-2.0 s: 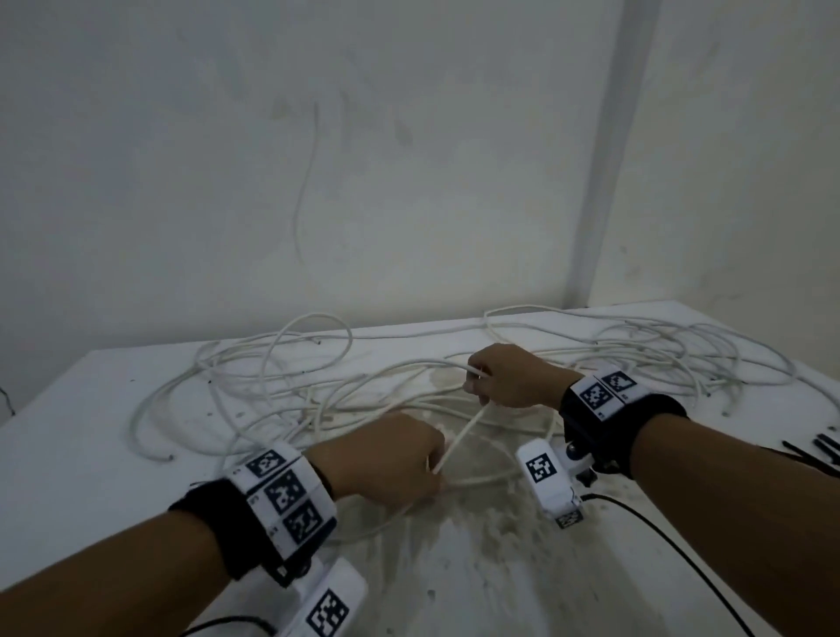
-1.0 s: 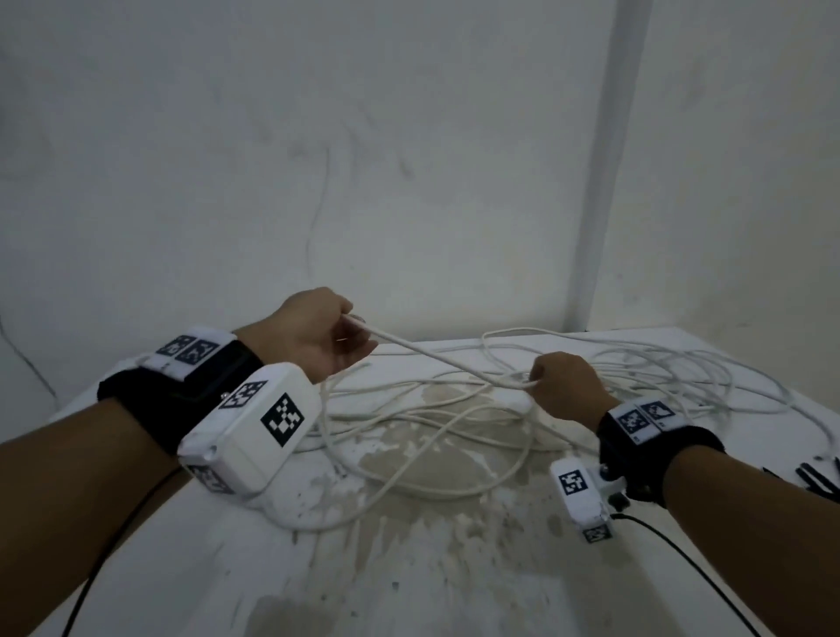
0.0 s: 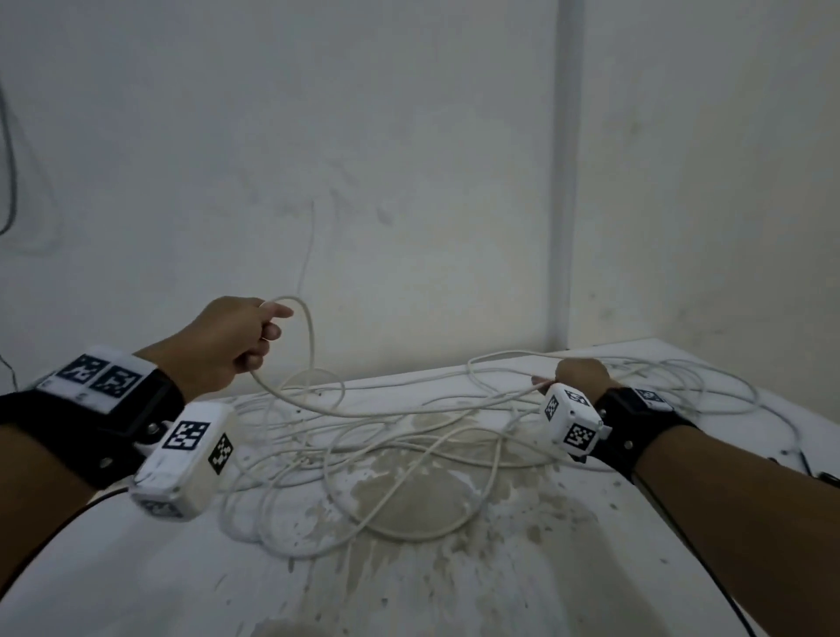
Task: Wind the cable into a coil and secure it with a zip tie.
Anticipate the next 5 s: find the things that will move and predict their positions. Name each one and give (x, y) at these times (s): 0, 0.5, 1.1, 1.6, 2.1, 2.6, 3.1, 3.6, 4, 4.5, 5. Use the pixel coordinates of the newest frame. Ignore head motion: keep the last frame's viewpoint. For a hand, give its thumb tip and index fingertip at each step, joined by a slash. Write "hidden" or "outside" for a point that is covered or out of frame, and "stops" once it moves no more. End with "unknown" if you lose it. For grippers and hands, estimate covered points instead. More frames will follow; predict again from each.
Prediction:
short white cable: (387, 414) (400, 412) (400, 408) (426, 395) (390, 390) (340, 394) (354, 409) (357, 408) (365, 407) (373, 401) (363, 399)
left hand: (272, 306)/(291, 316) (297, 298)/(317, 308) (316, 277)/(334, 284) (372, 383)/(363, 420) (319, 350)/(330, 340) (303, 276)/(327, 297) (330, 311)/(351, 326) (363, 297)/(366, 317) (347, 306)/(342, 314) (338, 298)/(329, 316) (328, 306)/(316, 321)
right hand: (545, 346)/(560, 376) (560, 345)/(564, 351) (492, 299)/(481, 319) (490, 298)/(479, 305) (458, 323)/(439, 334) (425, 293)/(409, 315) (401, 303)/(392, 320) (373, 297)/(372, 316) (377, 312)/(365, 328) (381, 321)/(369, 340) (360, 315)/(365, 349)

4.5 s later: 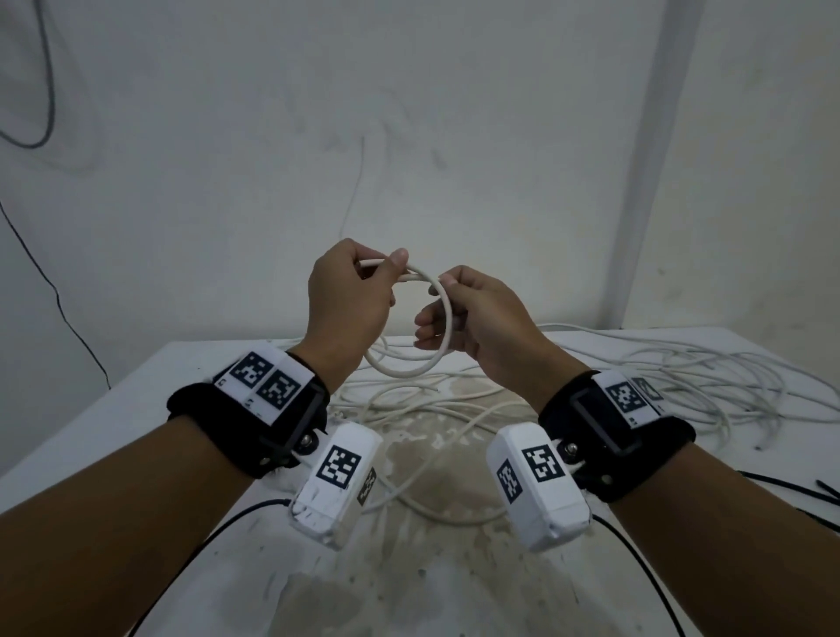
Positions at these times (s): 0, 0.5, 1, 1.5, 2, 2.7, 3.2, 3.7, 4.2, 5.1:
short white cable: (427, 365) (415, 361) (362, 369) (358, 355) (456, 294) (512, 323) (445, 336) (437, 342) (446, 332) (459, 299)
left hand: (398, 244)/(385, 264) (385, 252)/(370, 269) (345, 262)/(329, 274) (315, 248)/(319, 271) (445, 299)/(469, 303) (483, 236)/(503, 235) (428, 236)/(444, 259) (455, 219)/(459, 247) (434, 213)/(445, 233) (436, 266)/(430, 315)
right hand: (443, 276)/(429, 296) (420, 267)/(420, 306) (359, 278)/(362, 304) (371, 259)/(375, 284) (521, 212)/(511, 238) (569, 247)/(562, 273) (487, 251)/(489, 273) (465, 241)/(466, 271) (480, 236)/(465, 255) (535, 220)/(515, 248)

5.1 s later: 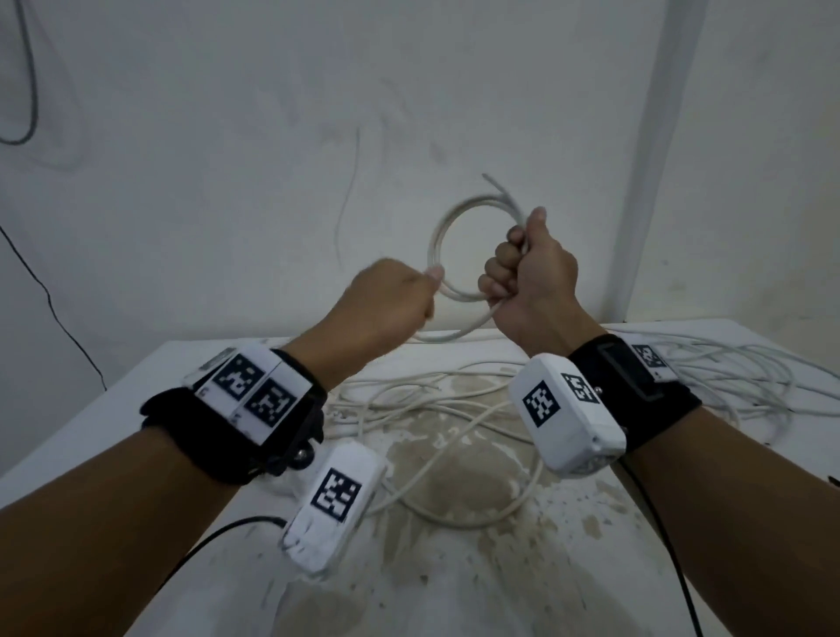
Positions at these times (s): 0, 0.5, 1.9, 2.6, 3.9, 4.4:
short white cable: (459, 296) (439, 321) (449, 315) (436, 353) (440, 339) (425, 369)
left hand: (435, 262)/(429, 313) (387, 268)/(409, 284) (364, 269)/(387, 273) (418, 248)/(439, 263) (353, 244)/(378, 259) (397, 241)/(416, 261)
right hand: (538, 212)/(518, 242) (511, 242)/(485, 270) (519, 240)/(510, 275) (472, 262)/(491, 300) (513, 259)/(497, 288) (474, 270)/(472, 305)

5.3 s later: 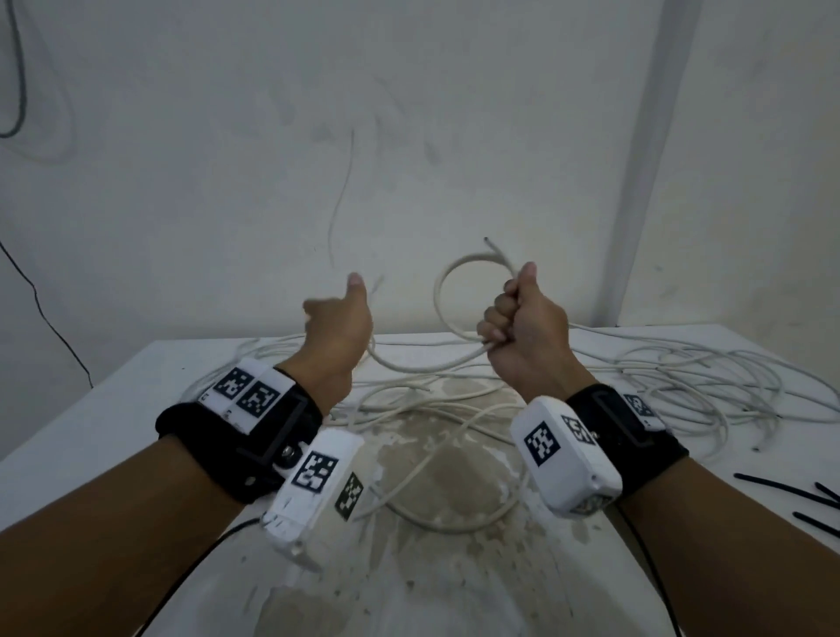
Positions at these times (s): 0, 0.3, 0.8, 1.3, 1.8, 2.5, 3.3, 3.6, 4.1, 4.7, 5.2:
short white cable: (459, 334) (439, 341) (414, 374) (419, 371) (438, 383) (488, 405) (668, 469) (662, 470) (638, 464) (605, 461) (562, 461)
black zip tie: hidden hidden hidden hidden hidden hidden hidden hidden (794, 430) (671, 509) (650, 477)
left hand: (356, 273)/(336, 304) (407, 317)/(424, 312) (401, 268)/(423, 275) (410, 253)/(422, 275) (432, 282)/(432, 294) (494, 295)/(492, 310) (662, 345)/(650, 362) (652, 342)/(643, 363) (624, 339)/(620, 362) (592, 337)/(586, 358) (543, 345)/(539, 362)
right hand: (527, 265)/(512, 290) (506, 267)/(487, 294) (460, 280)/(453, 315) (458, 279)/(428, 302) (459, 281)/(454, 308) (519, 298)/(531, 323) (739, 407)/(747, 424) outside outside (708, 534)/(746, 538) (662, 444)/(675, 457)

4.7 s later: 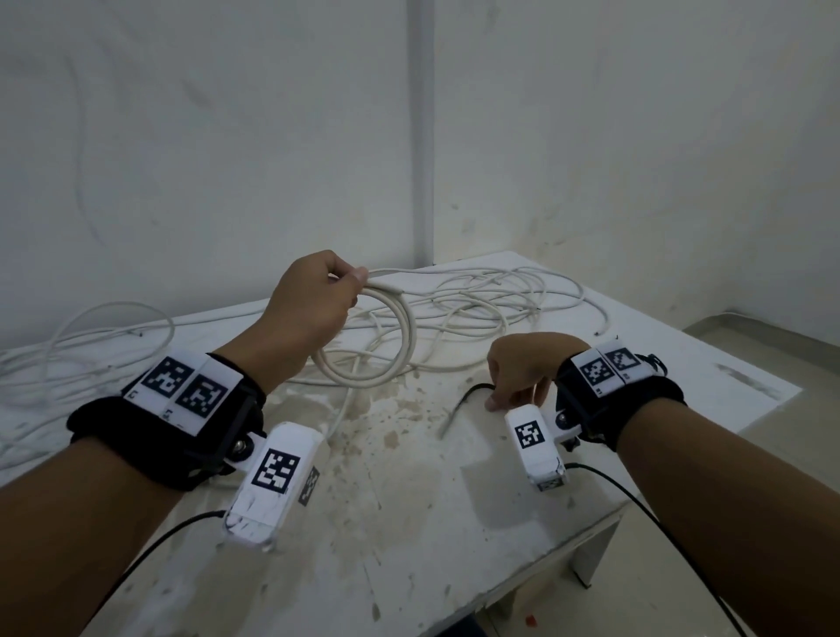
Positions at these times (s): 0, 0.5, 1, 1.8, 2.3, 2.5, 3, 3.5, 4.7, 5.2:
short white cable: (391, 370) (358, 381) (300, 360) (299, 343) (228, 341) (211, 344) (226, 357) (223, 359) (224, 364) (237, 357)
black zip tie: (465, 398) (447, 377) (291, 325) (289, 286) (205, 272) (166, 281) (211, 280) (196, 299) (221, 303) (226, 287)
left hand: (362, 262)/(360, 282) (322, 277)/(321, 295) (262, 265)/(258, 284) (275, 262)/(274, 270) (181, 253)/(192, 282) (157, 264)/(169, 290) (179, 268)/(186, 289) (173, 280)/(180, 296) (205, 277)/(219, 291) (213, 269)/(228, 284)
right hand: (489, 408)/(515, 402) (451, 348)/(462, 356) (271, 272)/(284, 282) (277, 255)/(288, 271) (217, 260)/(212, 251) (169, 293)/(173, 286) (205, 248)/(200, 262) (204, 272)/(186, 270) (212, 276)/(209, 267) (216, 253)/(235, 276)

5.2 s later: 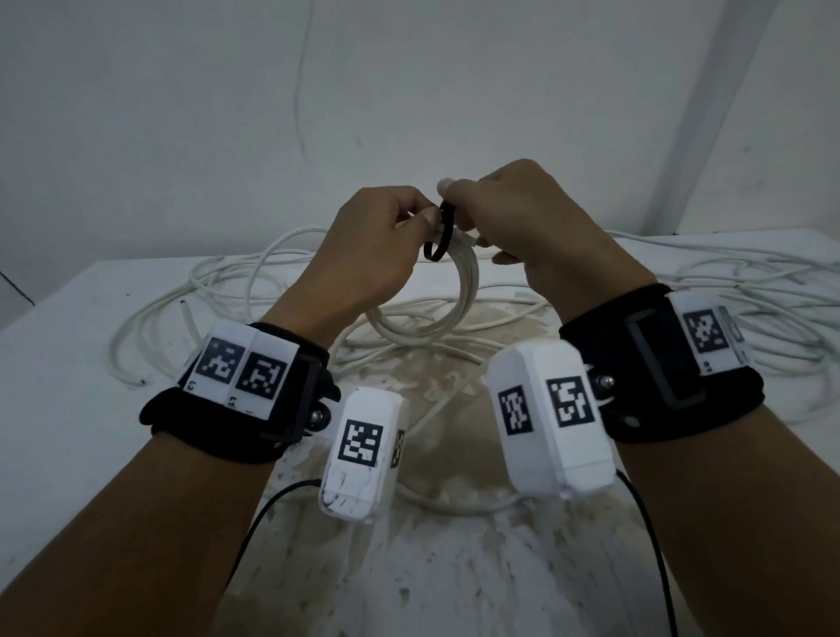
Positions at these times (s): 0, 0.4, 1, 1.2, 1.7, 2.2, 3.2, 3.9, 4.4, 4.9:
short white cable: (441, 331) (467, 342) (459, 347) (467, 349) (460, 336) (454, 341) (456, 336) (476, 351) stops
black zip tie: (445, 234) (480, 214) (457, 182) (477, 179) (462, 168) (451, 156) (442, 146) (471, 162) (480, 159) (473, 151)
left hand: (436, 207)/(448, 230) (470, 212)/(479, 238) (433, 209)/(444, 219) (451, 203)/(458, 203) (439, 190)/(443, 195) (429, 190)/(438, 199) (417, 196)/(428, 205) (453, 203)/(459, 233) (493, 209)/(485, 234) (474, 194)/(472, 228)
right hand: (443, 184)/(455, 219) (488, 148)/(483, 174) (440, 163)/(466, 174) (465, 152)/(480, 168) (446, 195)/(459, 204) (445, 172)/(463, 172) (424, 215)/(438, 182) (454, 172)/(476, 187) (462, 175)/(484, 192) (456, 168)/(477, 187)

